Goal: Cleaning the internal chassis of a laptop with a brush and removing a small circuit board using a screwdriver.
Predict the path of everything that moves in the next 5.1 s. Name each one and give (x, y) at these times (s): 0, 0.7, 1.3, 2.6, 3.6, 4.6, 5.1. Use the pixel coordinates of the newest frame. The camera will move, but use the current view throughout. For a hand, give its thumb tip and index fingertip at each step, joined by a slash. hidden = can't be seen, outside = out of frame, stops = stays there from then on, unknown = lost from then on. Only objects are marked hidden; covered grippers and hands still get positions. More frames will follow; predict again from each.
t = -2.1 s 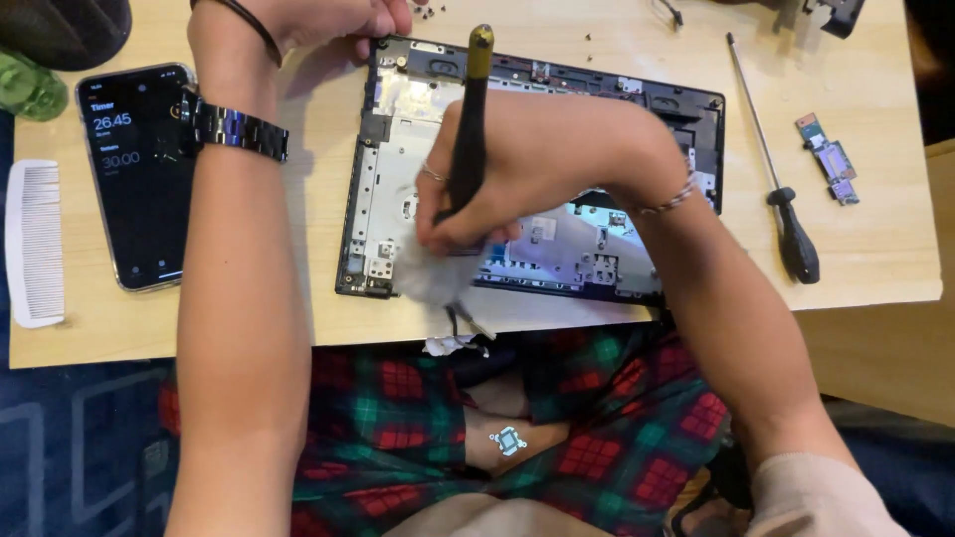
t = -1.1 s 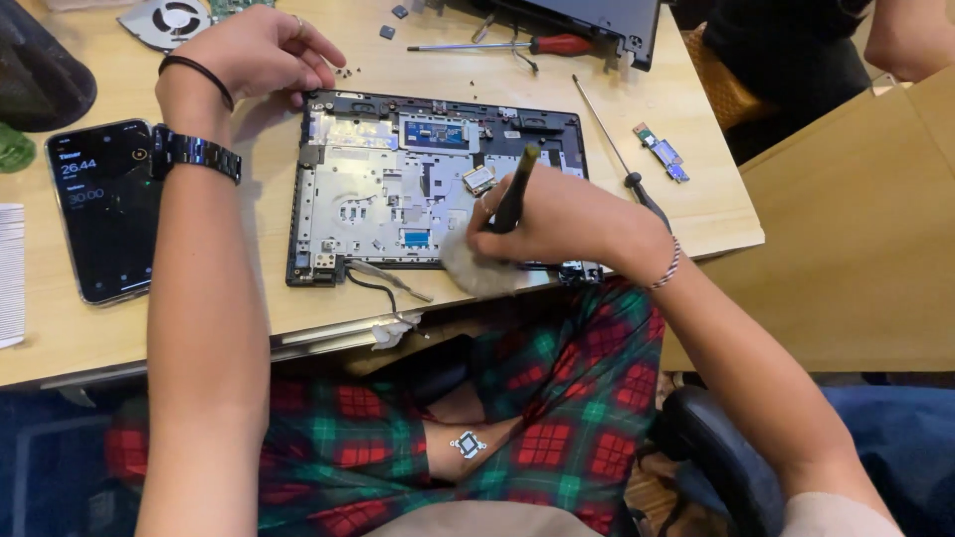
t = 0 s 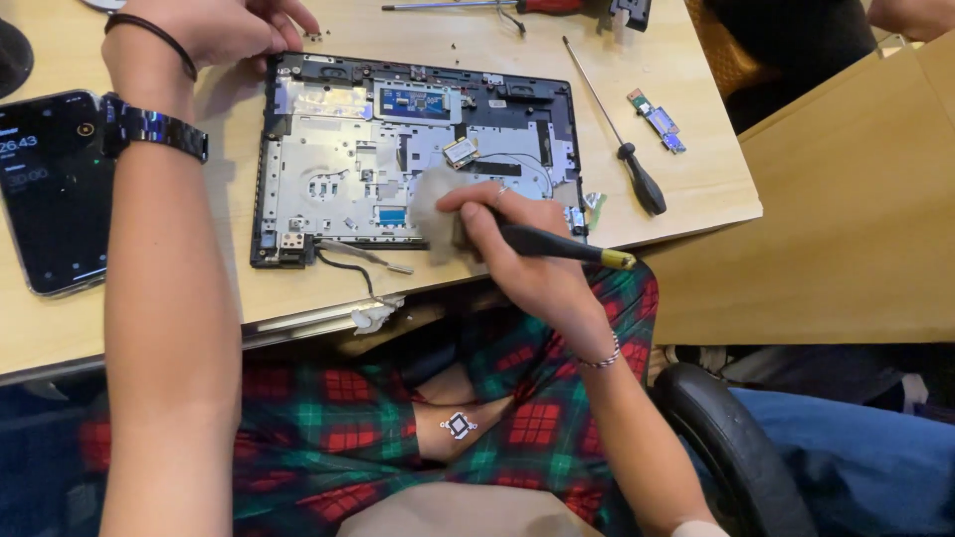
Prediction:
black-handled brush with fluffy bristles: (510, 236) (519, 265) (615, 292) (662, 201) (697, 149) (682, 172) (632, 198)
small Wi-Fi card with antenna wires: (460, 151) (460, 151) (460, 151) (460, 151) (472, 139) (574, 100) (570, 103)
left hand: (279, 37)/(316, 42) (278, 44)/(318, 44) (273, 33)/(311, 41) (260, 40)/(315, 33) (450, 130)/(477, 131) (548, 131)/(547, 120) (550, 126)/(540, 130)
right hand: (469, 206)/(443, 212) (492, 240)/(476, 224) (597, 253)/(583, 235) (658, 156)/(673, 128) (660, 130)/(659, 111) (651, 161)/(680, 101) (588, 194)/(593, 145)

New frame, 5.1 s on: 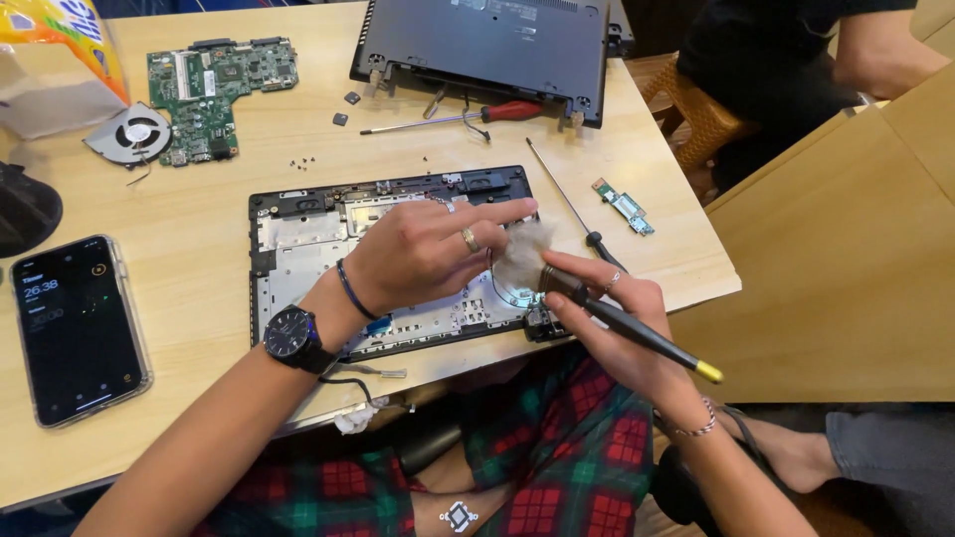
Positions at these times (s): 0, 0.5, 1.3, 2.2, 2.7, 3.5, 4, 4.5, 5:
black-handled brush with fluffy bristles: (588, 303) (606, 278) (588, 316) (635, 246) (625, 264) (628, 256) (634, 255) (667, 244) (647, 254)
left hand: (500, 246)/(491, 250) (500, 241)/(485, 252) (492, 248)/(471, 263) (500, 253)/(463, 269) (504, 253)/(466, 268) (501, 256)/(466, 260) (499, 241)/(466, 260) (491, 229)/(518, 222) (499, 231)/(511, 217)
right hand: (547, 299)/(546, 256) (569, 269)/(570, 227) (543, 313)/(533, 274) (604, 242)/(606, 208) (591, 259)/(579, 223) (623, 251)/(603, 242) (625, 251)/(610, 230) (668, 240)/(650, 213) (618, 266)/(616, 237)

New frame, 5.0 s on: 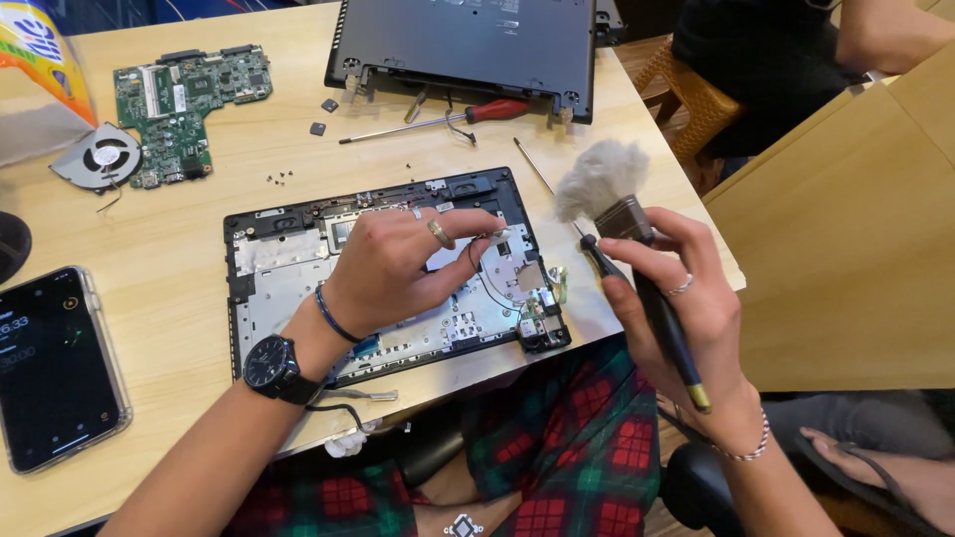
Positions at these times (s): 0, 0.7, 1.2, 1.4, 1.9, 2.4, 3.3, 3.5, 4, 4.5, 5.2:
black-handled brush with fluffy bristles: (640, 263) (562, 326) (578, 292) (578, 284) (578, 307) (589, 281) (584, 287) (589, 279) (576, 299) (597, 275) (635, 293)
left hand: (483, 242)/(494, 227) (486, 239)/(496, 234) (480, 223)/(495, 221) (481, 226)/(492, 221) (483, 224)/(491, 216) (481, 224)/(488, 213) (492, 231)/(498, 222) (492, 236)/(506, 214) (485, 245)/(513, 210) (483, 237)/(501, 211) (490, 243)/(499, 229)
right hand: (611, 275)/(607, 245) (551, 344)/(541, 316) (566, 303)/(554, 266) (567, 293)/(560, 257) (566, 310)/(555, 292) (578, 290)/(566, 268) (590, 289)/(564, 278) (598, 281)/(574, 270) (574, 306)/(557, 292) (581, 278)/(578, 241) (704, 285)/(614, 270)

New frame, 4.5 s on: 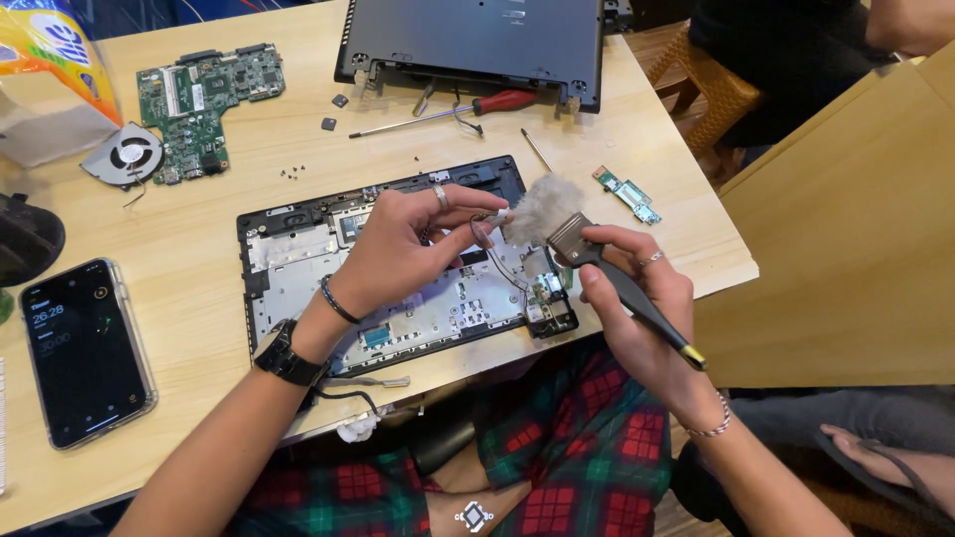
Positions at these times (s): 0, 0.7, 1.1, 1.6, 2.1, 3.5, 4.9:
black-handled brush with fluffy bristles: (600, 264) (638, 282) (657, 309) (615, 321) (609, 331) (640, 323) (617, 314)
small Wi-Fi card with antenna wires: (491, 222) (497, 229) (514, 245) (541, 295) (547, 299) (549, 293) (541, 277)
left hand: (485, 227)/(503, 201) (492, 233)/(501, 219) (502, 236)/(513, 246) (515, 289)/(526, 295) (523, 296)/(529, 302) (524, 297)/(541, 285) (534, 289)/(543, 298)
right hand: (584, 267)/(581, 230) (706, 272)/(618, 259) (611, 288)/(610, 258) (529, 325)/(545, 258) (534, 324)/(545, 272) (546, 323)/(557, 294) (538, 292)/(544, 265)

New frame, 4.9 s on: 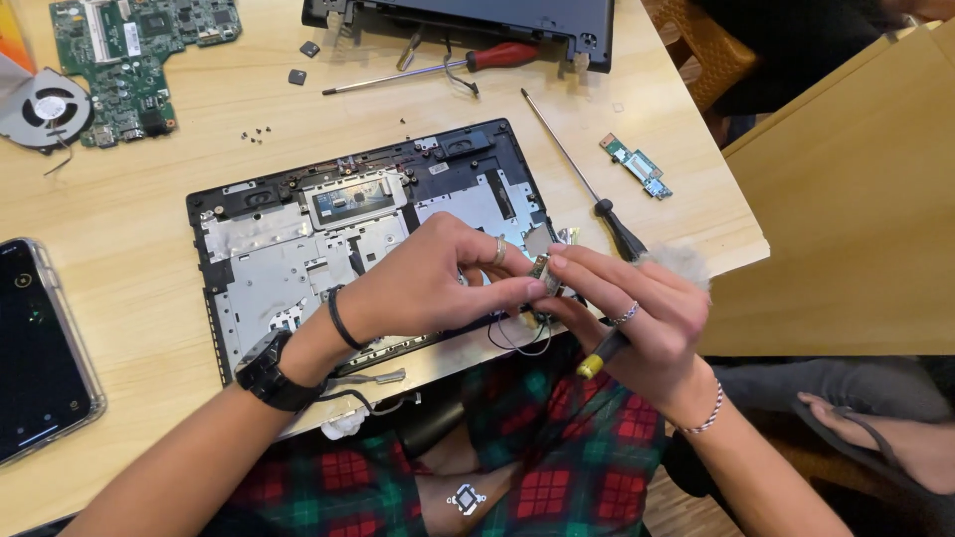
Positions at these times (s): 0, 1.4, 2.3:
black-handled brush with fluffy bristles: (634, 321) (626, 334) (725, 305)
small Wi-Fi card with antenna wires: (546, 276) (532, 283) (532, 259)
left hand: (539, 291)/(547, 298) (533, 316)/(522, 303) (526, 276)/(503, 291)
right hand: (543, 293)/(551, 263) (596, 314)/(544, 281) (895, 302)/(710, 279)

